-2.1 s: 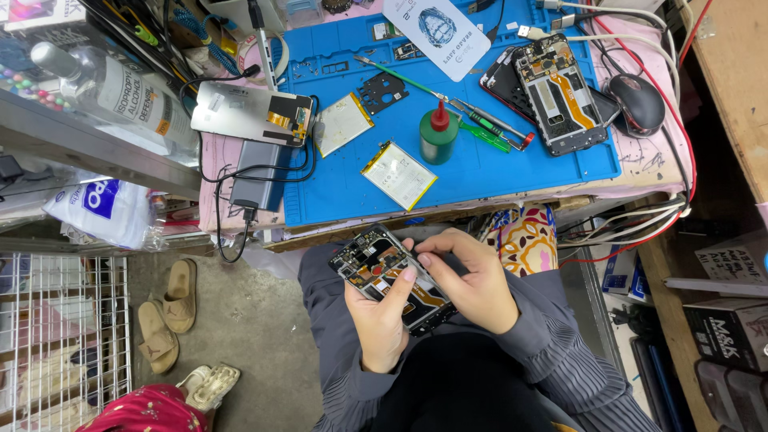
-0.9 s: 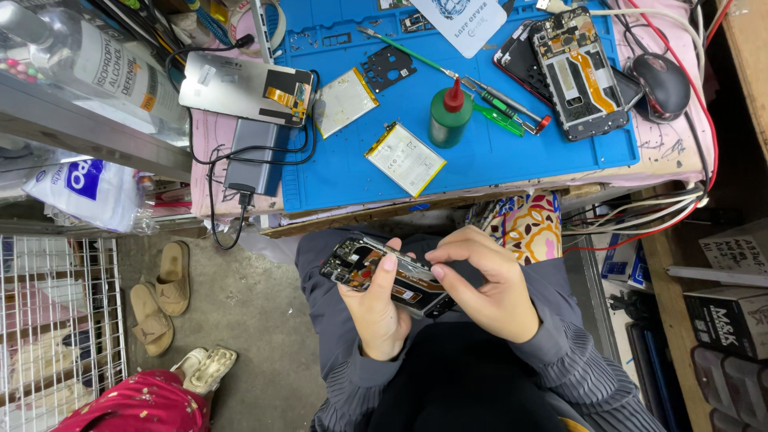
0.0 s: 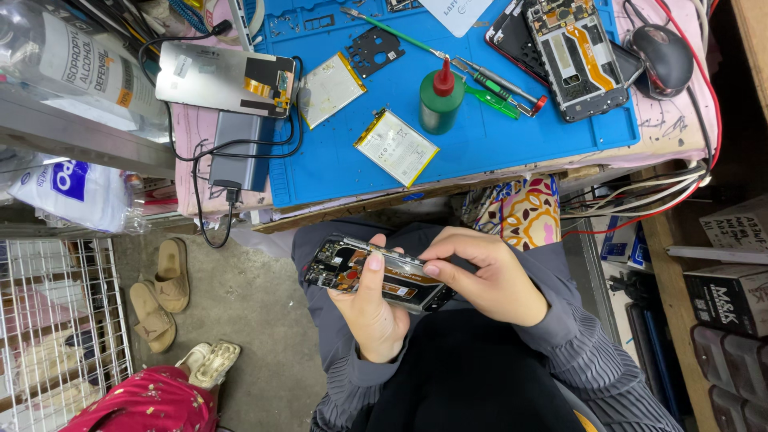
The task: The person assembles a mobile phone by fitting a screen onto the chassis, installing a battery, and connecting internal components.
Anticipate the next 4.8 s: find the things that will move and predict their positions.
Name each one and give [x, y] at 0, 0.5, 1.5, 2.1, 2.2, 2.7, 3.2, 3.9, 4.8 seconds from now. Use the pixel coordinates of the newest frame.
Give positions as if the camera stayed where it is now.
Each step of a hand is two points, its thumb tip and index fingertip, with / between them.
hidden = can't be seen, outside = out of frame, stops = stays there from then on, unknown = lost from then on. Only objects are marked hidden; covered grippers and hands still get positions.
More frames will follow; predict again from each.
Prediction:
opened black smartphone with screen: [382, 274] [379, 274] [354, 257] [338, 248] [335, 249] [345, 244] [345, 244] [360, 233] [380, 230]
silver battery with yellow edges: [330, 90] [330, 90] [330, 90] [332, 82] [331, 79] [343, 34] [357, 43] [384, 131] [418, 255]
left hand: [375, 258]/[358, 244] [363, 255]/[345, 240] [333, 239]/[319, 220] [329, 262]/[303, 210] [325, 262]/[303, 211] [329, 253]/[315, 203] [327, 254]/[315, 206] [351, 260]/[332, 191] [396, 266]/[350, 196]
right hand: [431, 268]/[424, 263] [445, 263]/[432, 262] [391, 192]/[388, 180] [357, 104]/[325, 37] [358, 96]/[332, 43] [359, 24]/[341, 7] [365, 23]/outside [417, 116]/[424, 94] [439, 260]/[450, 265]

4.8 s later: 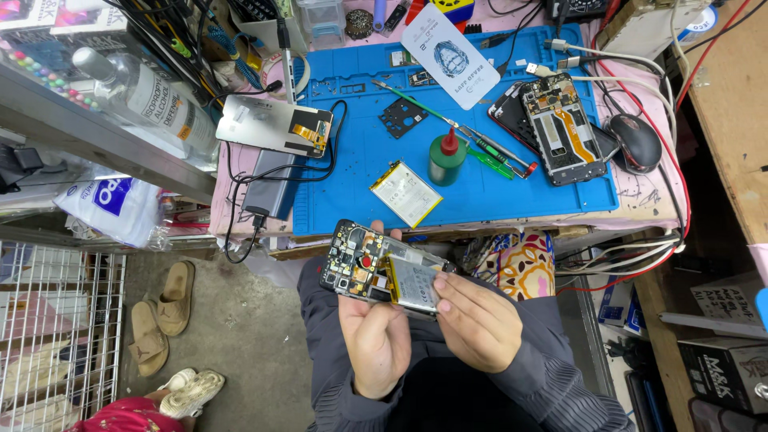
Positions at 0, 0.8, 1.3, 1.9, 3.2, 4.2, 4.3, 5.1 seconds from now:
opened black smartphone with screen: [386, 266] [390, 270] [397, 271] [402, 272] [411, 280] [407, 286] [407, 288] [414, 288]
silver battery with yellow edges: [419, 286] [413, 277] [419, 281] [423, 281] [424, 296] [419, 305] [420, 307] [425, 306]
left hand: [399, 299]/[362, 235] [400, 306]/[363, 234] [402, 314]/[382, 236] [408, 313]/[376, 234] [416, 287]/[399, 242] [412, 286]/[400, 268] [413, 286]/[401, 268] [422, 287]/[410, 272]
right hand: [438, 297]/[447, 299] [420, 314]/[412, 286] [424, 318]/[427, 283] [433, 314]/[433, 280] [444, 322]/[447, 307] [429, 284]/[423, 261] [429, 281]/[427, 255] [425, 277]/[429, 248]

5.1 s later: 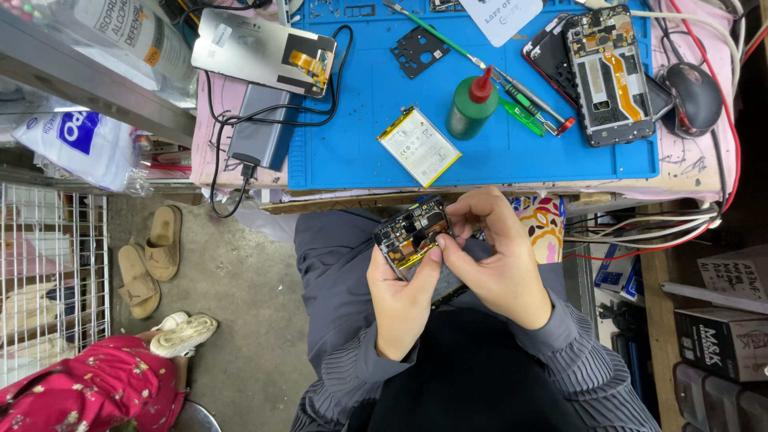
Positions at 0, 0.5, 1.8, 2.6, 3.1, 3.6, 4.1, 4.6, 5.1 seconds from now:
opened black smartphone with screen: [427, 252] [427, 252] [421, 234] [412, 300] [426, 268] [412, 311] [439, 288] [420, 302] [409, 295]
silver battery with yellow edges: [442, 276] [443, 277] [436, 253] [434, 311] [444, 284] [439, 320] hidden hidden hidden
left hand: [435, 251]/[423, 233] [430, 246]/[422, 230] [436, 238]/[421, 194] [406, 292]/[446, 255] [426, 282]/[430, 266] [414, 326]/[417, 312] [443, 305]/[452, 231] [417, 301]/[427, 292] [390, 290]/[394, 278]
right hand: [440, 241]/[450, 209] [448, 249]/[456, 212] [451, 264]/[453, 247] [457, 299]/[422, 287] [476, 287]/[472, 277] [436, 353]/[460, 313] [460, 315]/[480, 304] [443, 324]/[466, 317] [448, 327]/[455, 309]

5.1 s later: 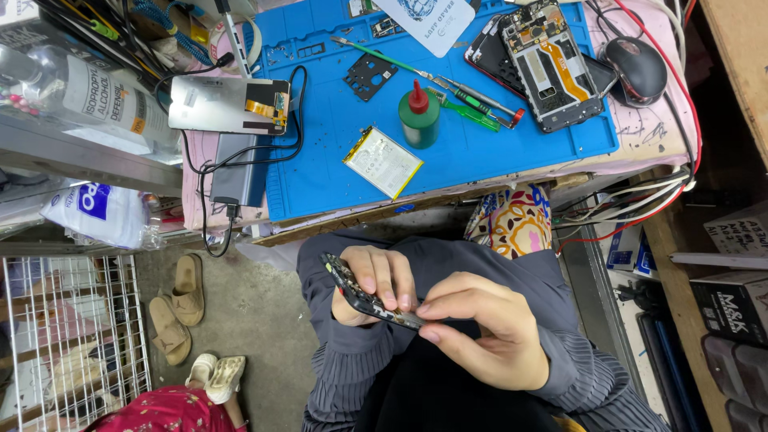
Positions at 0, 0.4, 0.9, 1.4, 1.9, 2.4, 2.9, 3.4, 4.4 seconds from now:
opened black smartphone with screen: [384, 305] [383, 306] [391, 299] [394, 294] [407, 284] [424, 286] [428, 280] stops
left hand: [366, 303]/[368, 291] [379, 314]/[377, 300] [377, 301]/[385, 285] [381, 296]/[389, 280] [398, 277]/[409, 284] [425, 268]/[426, 259] [431, 259]/[432, 245] stops
right hand: [427, 329]/[427, 311] [417, 330]/[421, 322] [419, 315]/[425, 312] [422, 310]/[424, 308] [439, 292]/[439, 289] [459, 276]/[461, 276] [464, 261]/[467, 261] [467, 259]/[467, 259] [466, 257]/[465, 255]

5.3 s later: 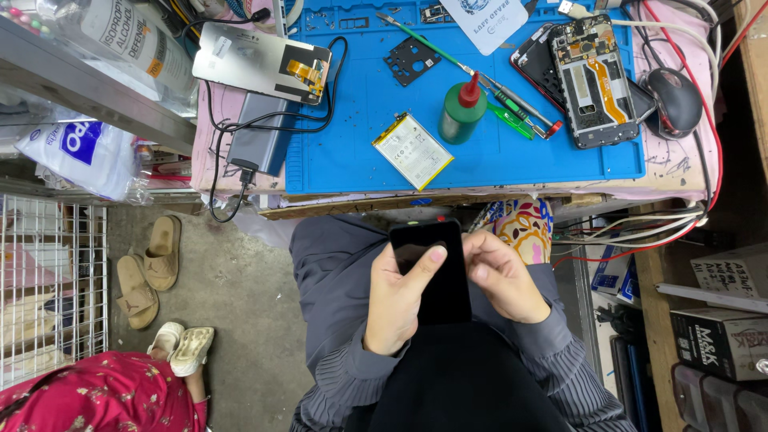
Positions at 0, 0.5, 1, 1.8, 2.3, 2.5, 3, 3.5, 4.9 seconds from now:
opened black smartphone with screen: [432, 271] [445, 257] [457, 269] [451, 275] stops
left hand: [437, 254]/[436, 240] [457, 279]/[445, 224] [432, 284]/[428, 262] [444, 297]/[438, 280] stops
right hand: [471, 272]/[463, 257] [464, 281]/[463, 261] [471, 279]/[441, 255] [468, 289]/[439, 263] [465, 292]/[441, 265] [471, 288]/[450, 271] stops

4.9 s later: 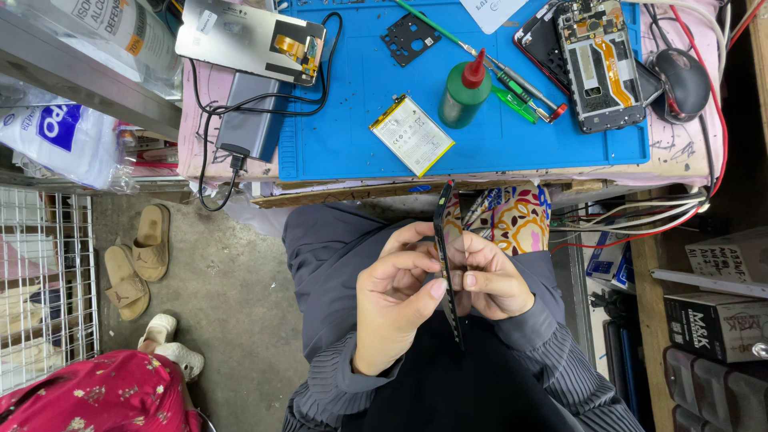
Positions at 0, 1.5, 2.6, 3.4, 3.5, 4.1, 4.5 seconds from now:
opened black smartphone with screen: [450, 265] [452, 263] [448, 243] [414, 247] [414, 245] [404, 225] [412, 215]
silver battery with yellow edges: hidden hidden hidden [424, 261] [425, 259] [407, 236] [414, 225]
left hand: [442, 285]/[435, 268] [443, 285]/[437, 269] [423, 253]/[406, 200] [431, 258]/[426, 216] [432, 258]/[429, 215] [406, 232]/[412, 194] [409, 219]/[421, 177]
right hand: [467, 279]/[450, 258] [469, 278]/[457, 260] [469, 268]/[474, 248] [533, 259]/[536, 256] [541, 255]/[538, 245] [558, 264]/[566, 263] [541, 279]/[544, 278]

